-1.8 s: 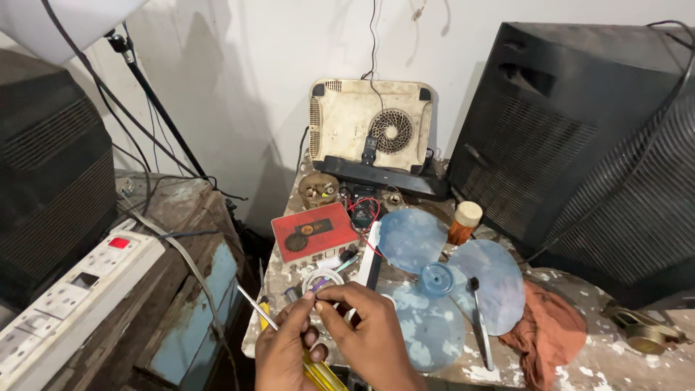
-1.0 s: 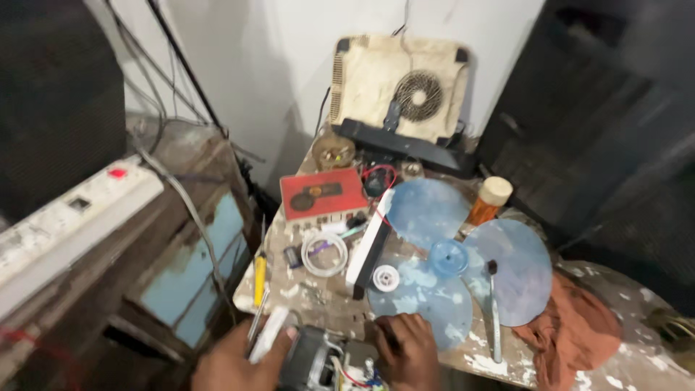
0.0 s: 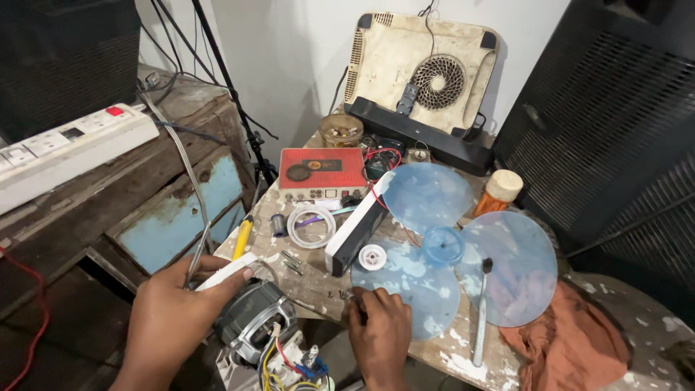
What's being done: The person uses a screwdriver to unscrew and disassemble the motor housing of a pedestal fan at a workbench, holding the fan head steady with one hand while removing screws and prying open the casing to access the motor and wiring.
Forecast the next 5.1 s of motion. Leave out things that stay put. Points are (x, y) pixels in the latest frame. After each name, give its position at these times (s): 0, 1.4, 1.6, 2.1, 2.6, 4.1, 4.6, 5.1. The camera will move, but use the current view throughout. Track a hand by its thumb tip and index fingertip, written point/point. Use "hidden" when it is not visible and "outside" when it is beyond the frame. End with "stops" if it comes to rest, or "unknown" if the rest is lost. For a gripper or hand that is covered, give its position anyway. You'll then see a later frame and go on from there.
yellow-handled screwdriver: (193, 269) (117, 271) (100, 264) hidden (208, 366) (275, 342) (315, 373) (324, 366)
white pedestal fan with exposed motor: (256, 320) (222, 344) (177, 347) hidden outside (236, 330) (237, 333) (243, 336)
left hand: (246, 271)/(225, 273) (133, 269)/(199, 317) (111, 233)/(190, 296) unknown
right hand: (351, 305)/(357, 291) (275, 329)/(277, 312) (202, 353)/(215, 323) unknown

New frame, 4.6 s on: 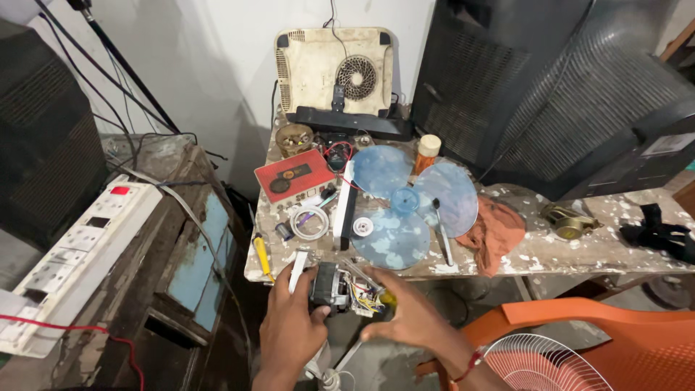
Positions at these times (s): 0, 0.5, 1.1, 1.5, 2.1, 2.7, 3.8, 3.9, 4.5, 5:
yellow-handled screwdriver: (379, 291) (383, 285) (385, 294) (392, 293) (392, 280) (392, 298) (398, 345) (397, 342) (385, 354) outside
white pedestal fan with exposed motor: (331, 288) (332, 290) (327, 292) (329, 291) (331, 291) (328, 295) (336, 334) (334, 333) (327, 340) (325, 347)
left hand: (325, 313)/(314, 266) (325, 314)/(313, 267) (318, 319)/(309, 273) (321, 316)/(311, 270) (328, 312)/(317, 269) (338, 350)/(333, 346) (352, 360)/(346, 353) (351, 364)/(344, 355) (340, 362)/(334, 362) (335, 365)/(329, 363)
right hand: (363, 332)/(371, 273) (368, 320)/(364, 284) (364, 322)/(362, 289) (366, 321)/(370, 286) (376, 309)/(375, 279) (378, 309)/(375, 291) (376, 357)/(378, 336) (374, 353)/(378, 334) (366, 357)/(367, 346) outside/(371, 386)

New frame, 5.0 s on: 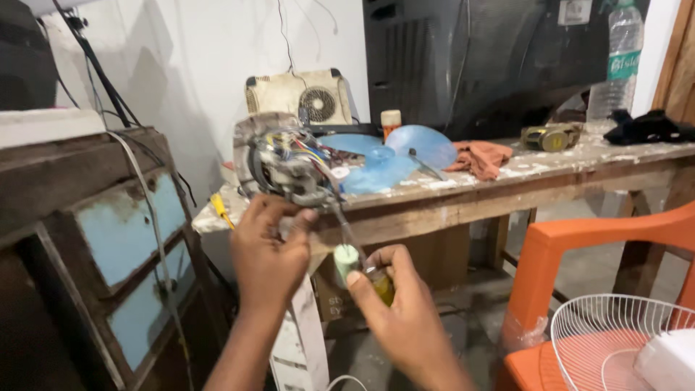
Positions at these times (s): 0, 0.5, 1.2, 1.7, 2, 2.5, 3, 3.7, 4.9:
yellow-handled screwdriver: (367, 267) (348, 299) (342, 277) (332, 278) (321, 276) (310, 280) (306, 281) (309, 281) (302, 281)
left hand: (307, 213)/(297, 213) (295, 209)/(291, 212) (305, 206)/(296, 215) (285, 197)/(276, 210) (289, 194)/(283, 209) (286, 196)/(284, 210) (286, 195)/(285, 212) (284, 196)/(288, 212) (272, 204)/(284, 216)
right hand: (355, 276)/(372, 265) (339, 311)/(335, 303) (341, 293)/(338, 282) (328, 302)/(327, 275) (318, 296)/(320, 273) (300, 302)/(308, 275) (300, 300)/(307, 273) (301, 299)/(310, 275) (301, 305)/(298, 294)

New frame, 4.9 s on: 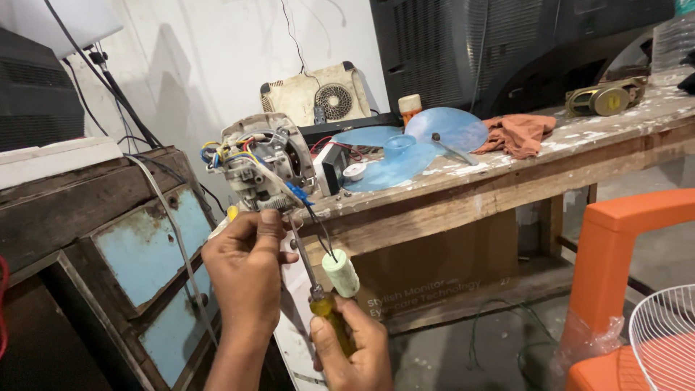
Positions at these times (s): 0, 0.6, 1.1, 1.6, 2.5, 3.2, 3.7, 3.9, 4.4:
white pedestal fan with exposed motor: (266, 165) (258, 170) (250, 173) (251, 166) (261, 165) (269, 163) (266, 164) stops
left hand: (272, 210)/(287, 222) (257, 213)/(273, 233) (252, 213)/(268, 234) (250, 214)/(269, 233) (264, 215)/(277, 236) (266, 211)/(282, 234) (266, 213)/(280, 233) (261, 215)/(276, 234) (252, 216)/(273, 233)
right hand: (316, 321)/(314, 308) (329, 307)/(326, 319) (317, 315)/(320, 305) (327, 312)/(320, 319) (300, 324)/(300, 312) (324, 325)/(316, 338) (309, 321)/(314, 308) (328, 316)/(307, 315) (306, 325)/(309, 305)

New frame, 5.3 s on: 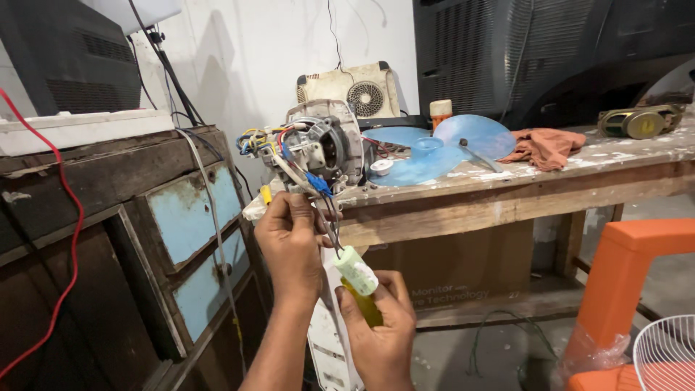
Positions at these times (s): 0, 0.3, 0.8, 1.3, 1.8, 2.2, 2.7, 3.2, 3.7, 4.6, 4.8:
yellow-handled screwdriver: (349, 282) (343, 280) (349, 272) (342, 276) (346, 270) (353, 258) (350, 256) (341, 267) (340, 264) (336, 270) (328, 277)
white pedestal fan with exposed motor: (312, 150) (308, 150) (314, 150) (311, 149) (308, 151) (300, 153) (297, 153) (300, 151) (298, 153) (292, 155) (287, 157)
left hand: (300, 191)/(315, 211) (293, 194)/(311, 210) (295, 193)/(312, 211) (291, 196)/(310, 213) (282, 216)/(299, 216) (313, 203)/(264, 203) (287, 177)/(240, 180) (245, 185)/(250, 201) (273, 219)/(252, 204) (265, 227)/(250, 203) (258, 216)/(240, 202)
right hand: (341, 290)/(348, 276) (356, 295)/(337, 294) (344, 298)/(350, 275) (349, 295)/(347, 290) (349, 291)/(361, 282) (362, 284)/(373, 262) (360, 281)/(373, 260) (344, 286)/(359, 271) (341, 283)/(357, 269) (335, 291)/(349, 280) (330, 298)/(343, 286)

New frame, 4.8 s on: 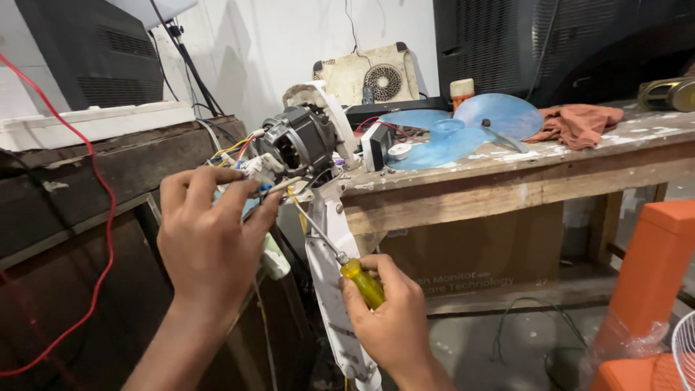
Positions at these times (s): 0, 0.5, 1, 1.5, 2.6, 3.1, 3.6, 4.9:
left hand: (272, 199)/(253, 187) (262, 191)/(211, 184) (260, 189)/(266, 200) (255, 183)/(262, 196) (253, 183)/(263, 197) (252, 184)/(262, 194) (252, 183)/(261, 191) (254, 183)/(267, 192)
right hand: (345, 280)/(357, 269) (335, 278)/(352, 261) (339, 273)/(351, 255) (345, 272)/(349, 261) (347, 271)/(348, 261) (338, 276)/(344, 256) (346, 274)/(343, 276) (351, 269)/(353, 261)

